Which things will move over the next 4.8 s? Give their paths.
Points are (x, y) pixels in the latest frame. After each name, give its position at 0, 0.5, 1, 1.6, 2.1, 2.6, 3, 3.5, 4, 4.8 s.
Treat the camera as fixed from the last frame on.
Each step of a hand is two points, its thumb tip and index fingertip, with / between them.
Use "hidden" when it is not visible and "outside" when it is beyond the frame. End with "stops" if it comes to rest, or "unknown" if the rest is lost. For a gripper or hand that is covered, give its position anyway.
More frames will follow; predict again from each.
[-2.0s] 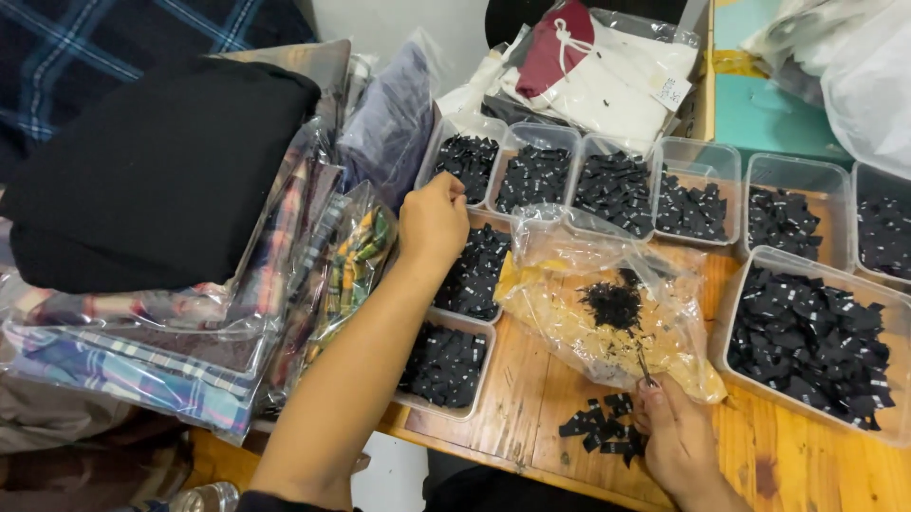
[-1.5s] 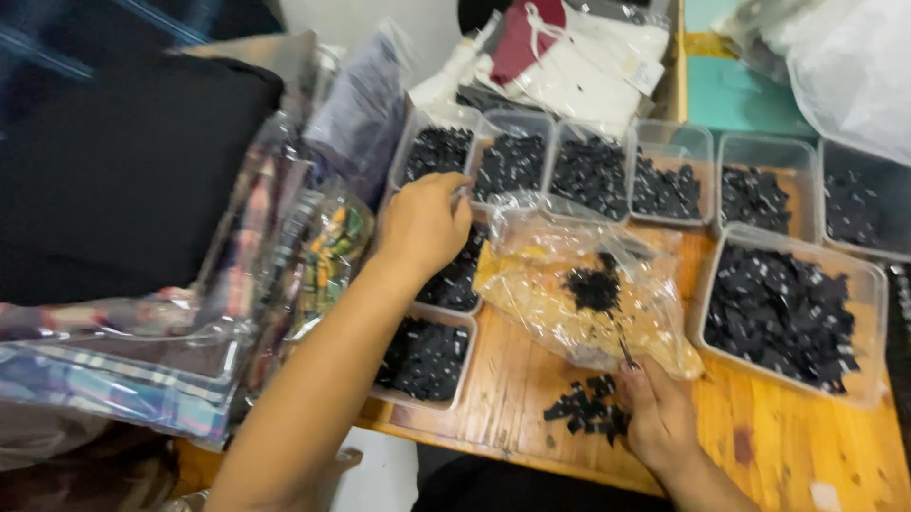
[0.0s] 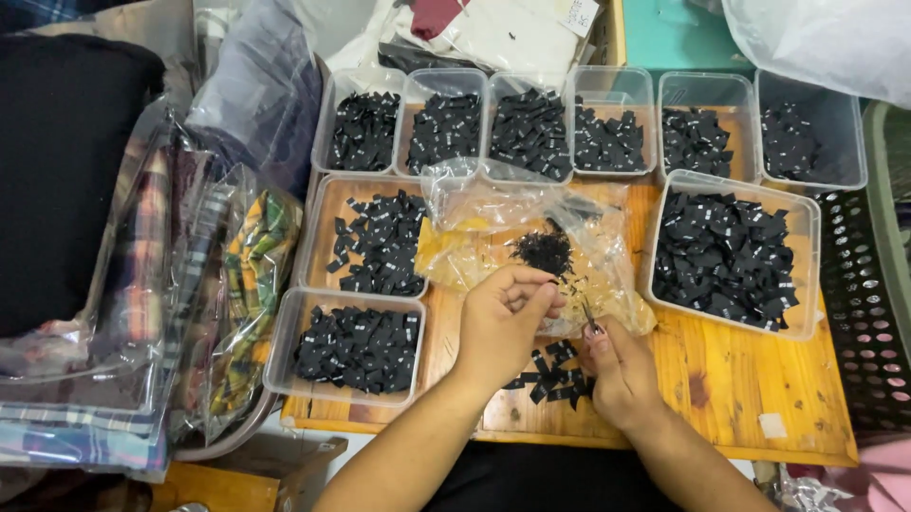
left hand: (551, 289)/(554, 282) (549, 297)/(536, 301) (545, 296)/(539, 287) (553, 298)/(555, 275) (552, 297)/(555, 283) (552, 299)/(555, 290) (557, 303)/(559, 298) stops

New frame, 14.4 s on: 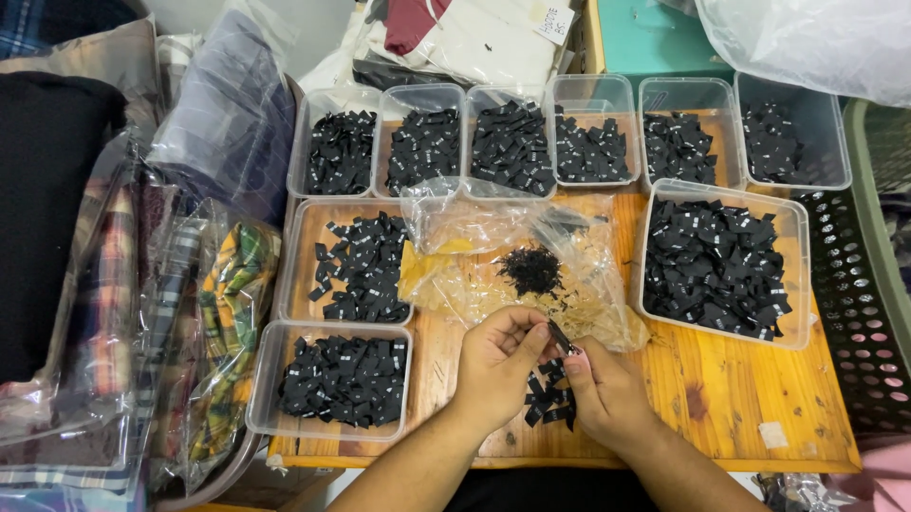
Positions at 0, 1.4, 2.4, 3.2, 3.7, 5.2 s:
small metal thread snips: (561, 338) (559, 335) (577, 331) (574, 337) stops
small black fabric label: (548, 324) (548, 325) (543, 312) (541, 306) hidden hidden
left hand: (547, 330)/(551, 325) (550, 335)/(553, 328) (511, 311)/(545, 304) (542, 321)/(543, 300) (451, 296)/(471, 305) (497, 413)/(505, 385)
right hand: (572, 360)/(568, 367) (571, 358)/(569, 368) (588, 352)/(579, 375) (588, 357)/(576, 381) (587, 357)/(576, 384) (587, 363)/(573, 376)

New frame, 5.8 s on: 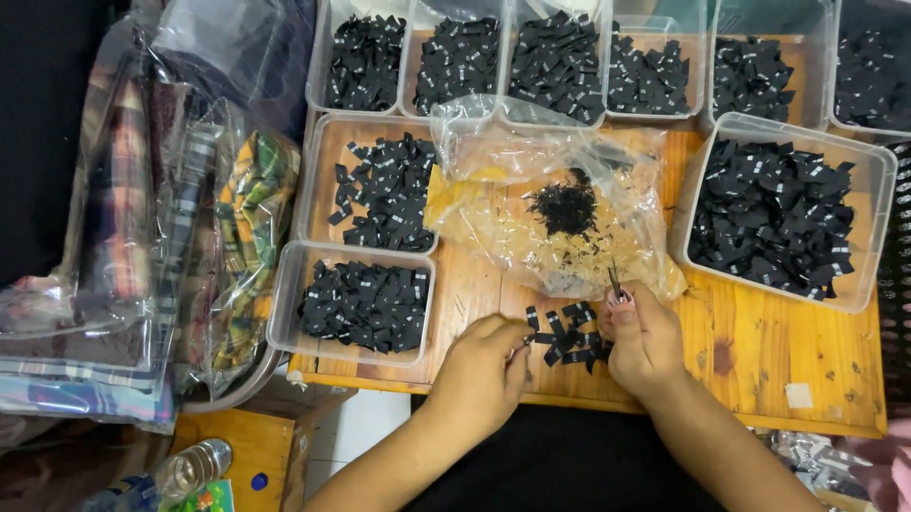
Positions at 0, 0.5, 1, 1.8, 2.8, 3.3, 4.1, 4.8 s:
small metal thread snips: (615, 283) (612, 285) (590, 283) (582, 294) (580, 294) (587, 284) stops
small black fabric label: (521, 346) (564, 279) (568, 266) (570, 278) stops
left hand: (522, 349)/(534, 329) (558, 284)/(564, 276) (566, 278)/(570, 255) (567, 284)/(573, 278) (571, 285)/(572, 283) (569, 282)/(573, 279) (575, 286)/(577, 272) (570, 289)/(571, 265)
right hand: (621, 306)/(603, 315) (621, 304)/(603, 320) (600, 306)/(587, 306) (590, 315)/(585, 316) (588, 315)/(583, 318) (600, 303)/(591, 321) (603, 308)/(592, 318) (600, 309)/(590, 313)

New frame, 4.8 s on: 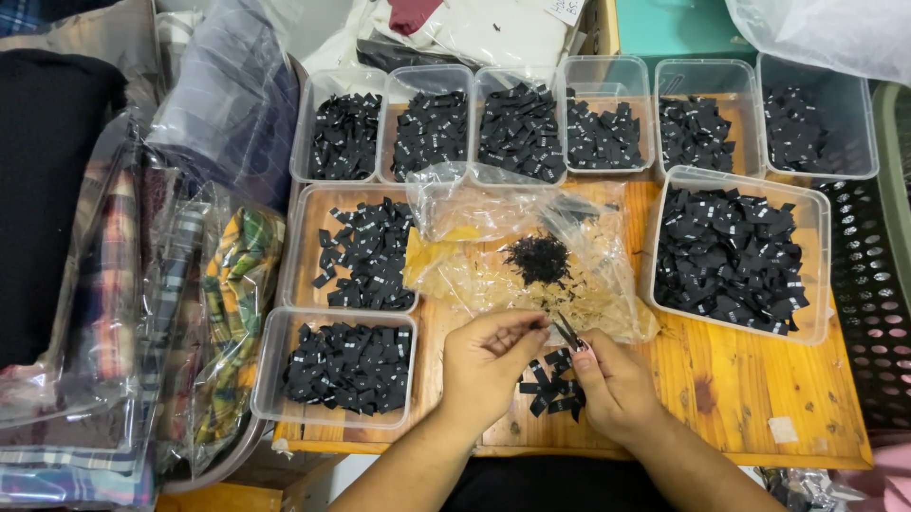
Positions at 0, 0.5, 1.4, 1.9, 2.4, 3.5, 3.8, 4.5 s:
small black fabric label: (545, 326) (527, 317) (541, 320) (542, 322) stops
left hand: (547, 338)/(545, 315) (529, 328)/(530, 288) (542, 335)/(535, 308) (541, 331)/(541, 317) (543, 335)/(547, 327) stops

